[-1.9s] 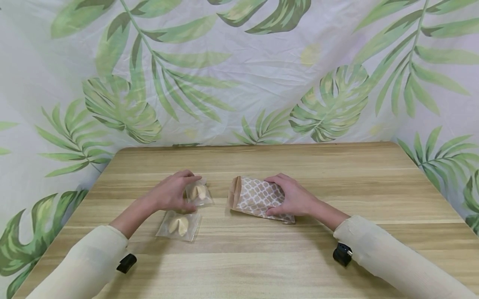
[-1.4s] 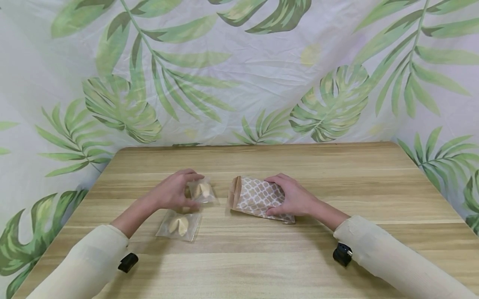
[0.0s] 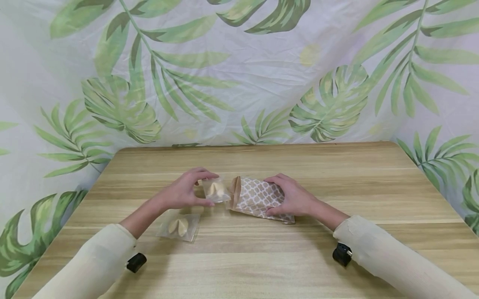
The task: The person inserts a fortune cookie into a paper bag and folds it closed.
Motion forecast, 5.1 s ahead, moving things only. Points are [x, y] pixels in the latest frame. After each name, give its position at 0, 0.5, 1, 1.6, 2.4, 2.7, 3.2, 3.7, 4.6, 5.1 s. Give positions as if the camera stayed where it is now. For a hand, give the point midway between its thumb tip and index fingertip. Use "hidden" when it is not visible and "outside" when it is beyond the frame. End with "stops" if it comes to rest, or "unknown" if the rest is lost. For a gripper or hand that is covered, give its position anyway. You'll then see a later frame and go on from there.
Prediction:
fortune cookie in clear wrapper: [216, 190] [219, 190] [222, 188] [224, 190] [228, 192] [229, 193] [230, 193] [233, 193] stops
left hand: [209, 190] [211, 190] [214, 188] [216, 189] [220, 191] [220, 192] [225, 193] [229, 195] [225, 191] [221, 191]

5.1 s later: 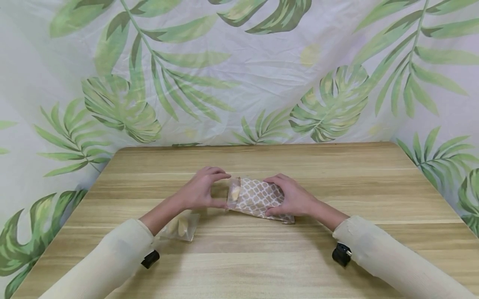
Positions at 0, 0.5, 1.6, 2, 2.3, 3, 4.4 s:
left hand: [221, 191] [223, 191] [228, 193] [230, 193] [230, 194] [228, 193] [207, 196]

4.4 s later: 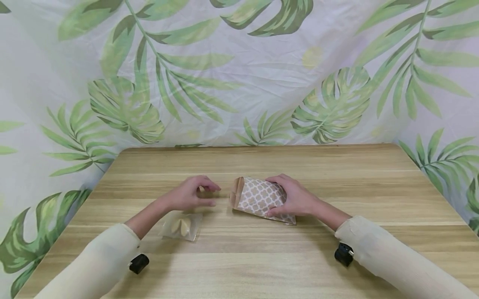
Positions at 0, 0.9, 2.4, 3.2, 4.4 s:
fortune cookie in clear wrapper: [181, 226] [181, 226] [197, 212] [199, 208] [200, 207]
left hand: [210, 196] [192, 210] [195, 192] [191, 189] [194, 206]

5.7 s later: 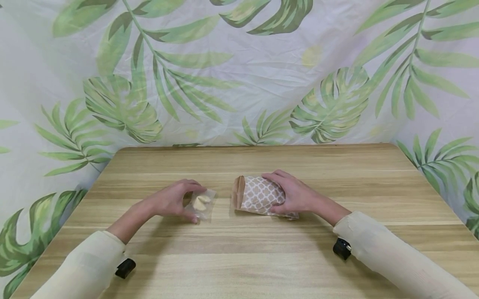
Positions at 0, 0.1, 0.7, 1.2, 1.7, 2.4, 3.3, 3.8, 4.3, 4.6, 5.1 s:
fortune cookie in clear wrapper: [201, 203] [203, 202] [211, 197] [214, 195] [218, 196] [226, 195] [229, 190] [228, 188] [230, 192] [233, 193] [236, 193]
left hand: [195, 203] [196, 202] [204, 197] [207, 192] [211, 193] [217, 191] [221, 187] [221, 185] [221, 189] [225, 191] [231, 194]

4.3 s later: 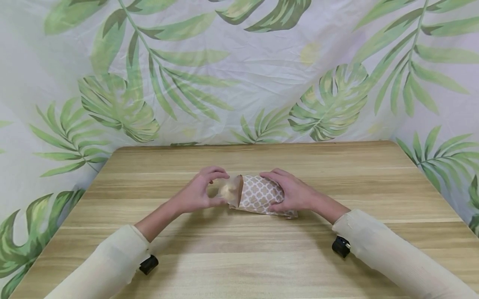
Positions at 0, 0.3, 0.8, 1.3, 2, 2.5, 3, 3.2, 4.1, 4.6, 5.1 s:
fortune cookie in clear wrapper: [228, 191] [231, 192] [235, 192] [236, 193] [237, 191] [237, 193] [239, 192] hidden hidden hidden hidden
left hand: [220, 189] [223, 190] [229, 194] [226, 190] [224, 186] [224, 186] [226, 188] [227, 187] [229, 190] [232, 190] [234, 190]

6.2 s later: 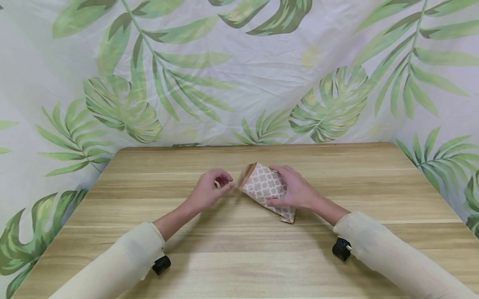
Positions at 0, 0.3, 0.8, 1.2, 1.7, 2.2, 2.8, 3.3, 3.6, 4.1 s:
brown and white patterned paper bag: [267, 190] [268, 188] [265, 183] [262, 179] [258, 179] [250, 179] stops
left hand: [225, 183] [226, 183] [246, 190] [254, 183] [253, 181] [243, 180] [240, 182] [229, 174] [231, 176] [231, 178]
right hand: [259, 184] [260, 181] [257, 176] [256, 173] [253, 176] [255, 177] [259, 180] [257, 179] stops

